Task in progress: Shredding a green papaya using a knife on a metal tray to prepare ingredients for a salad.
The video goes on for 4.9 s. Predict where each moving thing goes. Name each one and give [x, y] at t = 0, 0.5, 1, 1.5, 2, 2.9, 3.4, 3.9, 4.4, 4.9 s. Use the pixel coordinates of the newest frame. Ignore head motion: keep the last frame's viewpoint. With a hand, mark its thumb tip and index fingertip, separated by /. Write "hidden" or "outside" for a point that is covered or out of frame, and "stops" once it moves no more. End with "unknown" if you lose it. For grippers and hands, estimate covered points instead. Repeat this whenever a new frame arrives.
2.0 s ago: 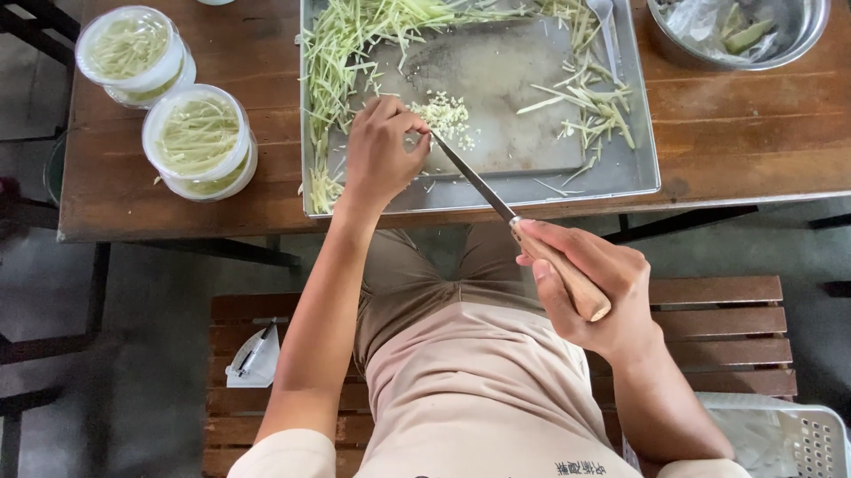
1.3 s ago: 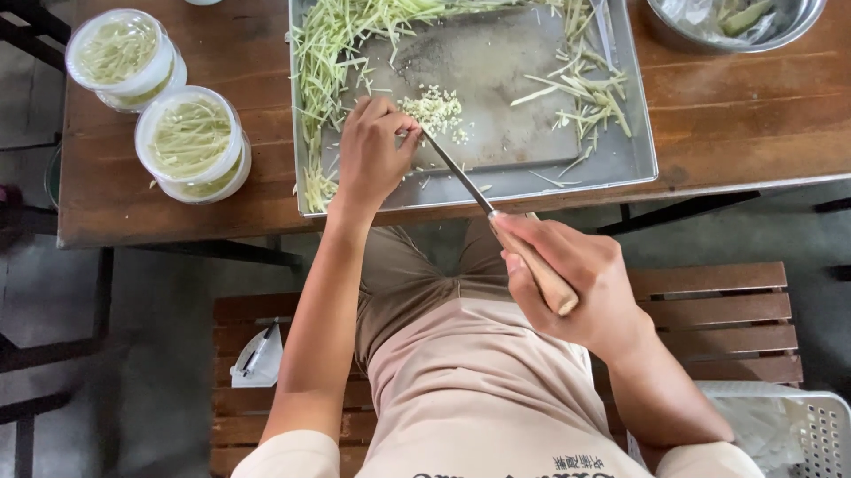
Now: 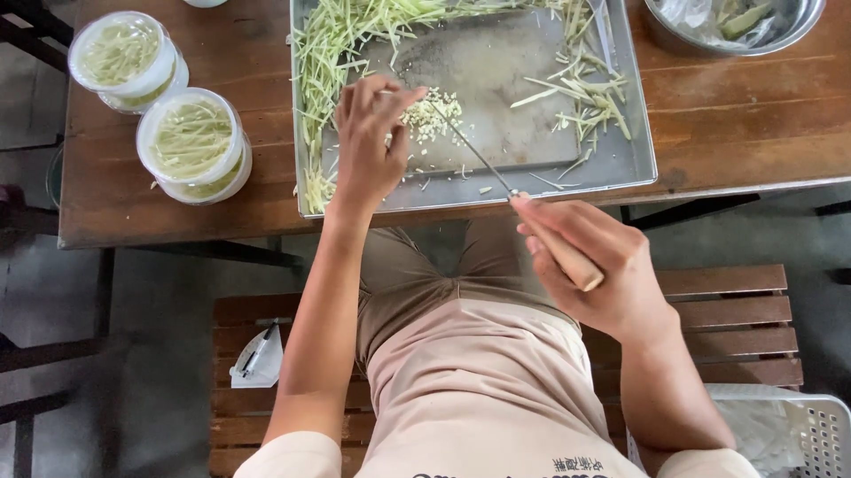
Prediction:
wooden-handled knife: [515, 197] [515, 207] [543, 214] [532, 207] [513, 194] [515, 181] [496, 190] stops
left hand: [400, 122]/[419, 89] [422, 137]/[450, 119] [396, 102]/[378, 67] [368, 128]/[370, 131] [411, 166]/[402, 162] [358, 161]/[364, 140] [365, 124]/[369, 110] [349, 116]/[360, 107] [354, 139]/[349, 121] [362, 127]/[366, 118]
right hand: [539, 241]/[522, 208] [537, 258]/[516, 240] [576, 252]/[572, 229] [567, 241]/[561, 221] [544, 224]/[539, 208] [543, 218]/[540, 197] [525, 224]/[519, 204] stops

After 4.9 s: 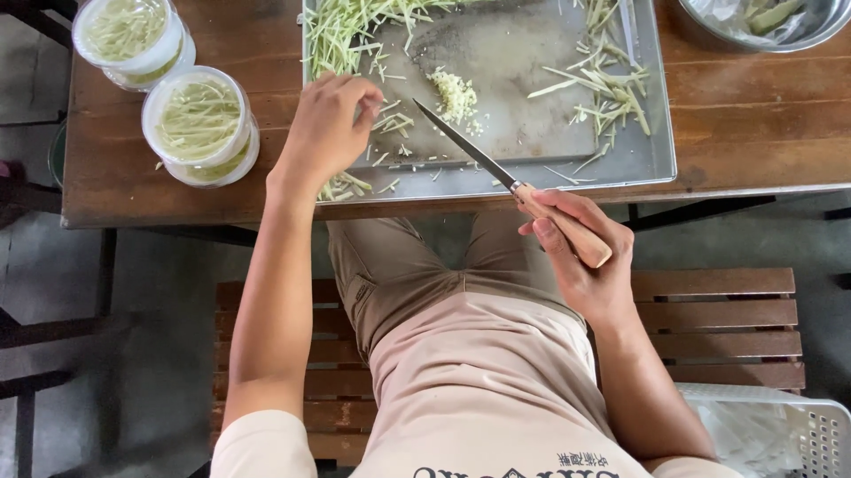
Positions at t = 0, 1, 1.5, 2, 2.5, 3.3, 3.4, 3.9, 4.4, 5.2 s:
left hand: [375, 112]/[380, 103] [391, 132]/[382, 125] [394, 131]/[399, 120] [404, 132]/[406, 104] [377, 98]/[381, 88] [400, 141]/[390, 114] [396, 140]/[393, 118] [374, 74]/[383, 53] [393, 73]/[394, 83] [390, 82]/[388, 81]

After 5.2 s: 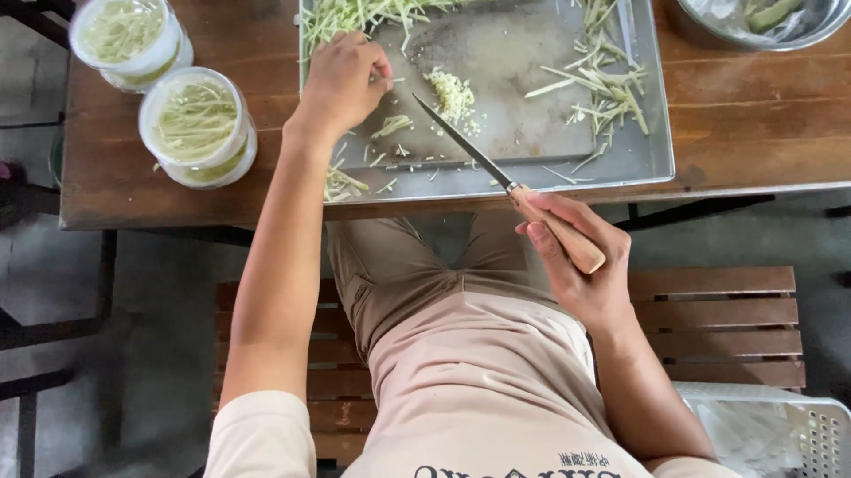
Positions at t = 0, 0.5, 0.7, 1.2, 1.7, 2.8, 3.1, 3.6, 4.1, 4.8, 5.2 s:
wooden-handled knife: [509, 185] [512, 185] [509, 185] [512, 184] [512, 184] [511, 186] [511, 186] [508, 189] [498, 195] [472, 212] [484, 215]
left hand: [389, 82]/[387, 81] [386, 112]/[381, 123] [394, 117]/[392, 124] [384, 114]/[404, 114] [392, 138]/[388, 131] [391, 124]/[386, 124] [366, 114]/[382, 104] [378, 118]/[377, 124] [403, 136]/[398, 114] [399, 117]/[399, 122] [398, 116]/[395, 126]
right hand: [534, 228]/[531, 204] [536, 226]/[535, 202] [533, 227]/[530, 203] [536, 227]/[535, 203] [536, 226]/[533, 200] [536, 228]/[532, 204] [536, 229]/[534, 202] [532, 231]/[528, 205] [520, 237]/[518, 211] [493, 254]/[483, 230] [510, 258]/[496, 237]

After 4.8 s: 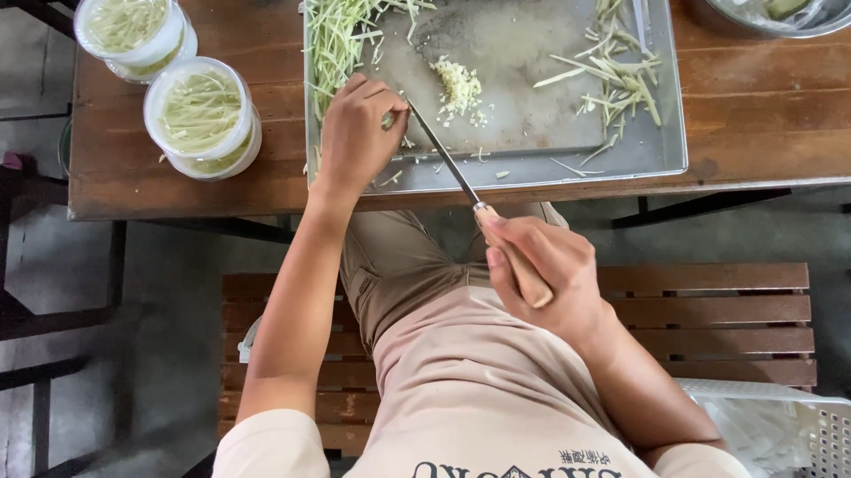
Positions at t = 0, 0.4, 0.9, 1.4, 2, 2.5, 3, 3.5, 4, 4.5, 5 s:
wooden-handled knife: [477, 204] [490, 208] [486, 209] [483, 200] [488, 202] [491, 211] [479, 198] [497, 205] [488, 197] [501, 204] [489, 206]
right hand: [498, 247]/[488, 224] [515, 252]/[501, 231] [510, 252]/[495, 231] [510, 237]/[494, 218] [513, 241]/[500, 222] [519, 252]/[504, 237] [506, 236]/[492, 220] [520, 244]/[507, 227] [509, 236]/[496, 215] [526, 243]/[516, 224] [509, 247]/[501, 228]

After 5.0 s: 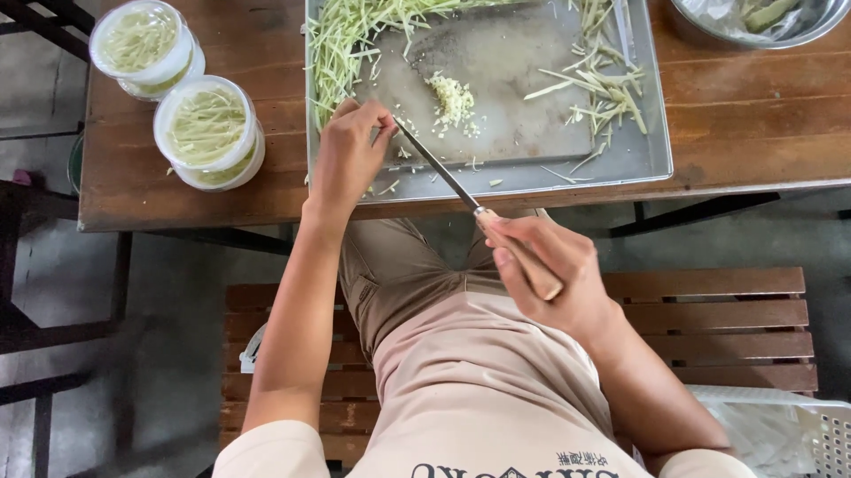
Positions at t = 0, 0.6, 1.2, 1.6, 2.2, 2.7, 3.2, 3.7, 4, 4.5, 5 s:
wooden-handled knife: [479, 210] [480, 216] [459, 212] [477, 218] [480, 214] [475, 214] stops
left hand: [394, 131]/[387, 132] [391, 129]/[385, 130] [389, 132]/[386, 130] [387, 130]/[387, 132] [395, 140]/[390, 126] [389, 135]/[388, 118] [379, 125]/[384, 109] [381, 142]/[381, 123] [389, 142]/[390, 120] [389, 141]/[389, 117] [387, 129]/[377, 105]
right hand: [498, 248]/[491, 231] [497, 255]/[486, 238] [480, 257]/[468, 238] [505, 257]/[493, 239] [504, 254]/[493, 236] [494, 254]/[487, 237] [495, 253]/[488, 235] [493, 252]/[483, 238] [490, 253]/[482, 236] [488, 253]/[481, 236] [495, 254]/[490, 234]

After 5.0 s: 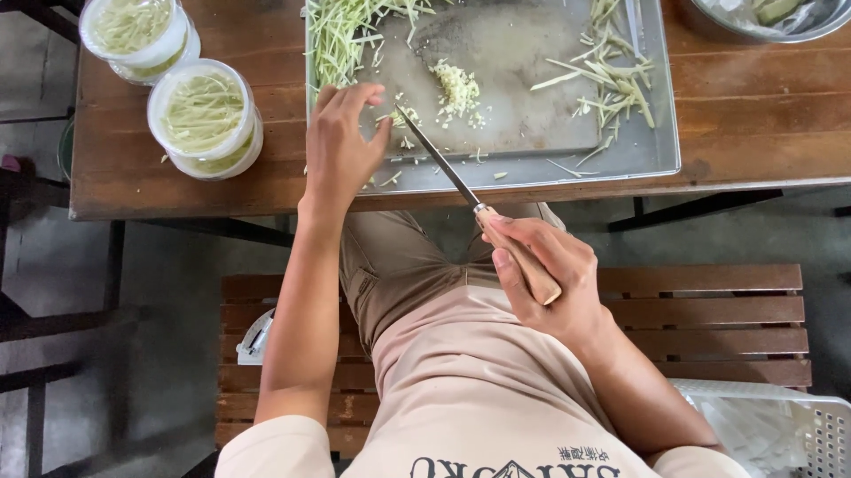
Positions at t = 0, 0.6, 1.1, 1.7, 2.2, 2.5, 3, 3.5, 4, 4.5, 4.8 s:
wooden-handled knife: [477, 206] [477, 206] [470, 204] [456, 206] [475, 211] [465, 209] [465, 214] [471, 206] [469, 205] [470, 199] [459, 208]
left hand: [389, 119]/[380, 93] [384, 114]/[381, 91] [387, 122]/[385, 104] [385, 121]/[383, 112] [384, 120]/[380, 113] [382, 122]/[377, 116] [383, 122]/[378, 117] [384, 114]/[375, 102] [373, 117]/[375, 100] [378, 138]/[376, 114] [374, 130]/[371, 123]
right hand: [501, 249]/[497, 229] [501, 251]/[496, 228] [493, 249]/[486, 226] [477, 249]/[469, 228] [497, 256]/[491, 233] [490, 251]/[482, 233] [488, 260]/[475, 232] [496, 250]/[492, 229] [495, 250]/[489, 225] [492, 236]/[482, 219] [483, 246]/[470, 229]

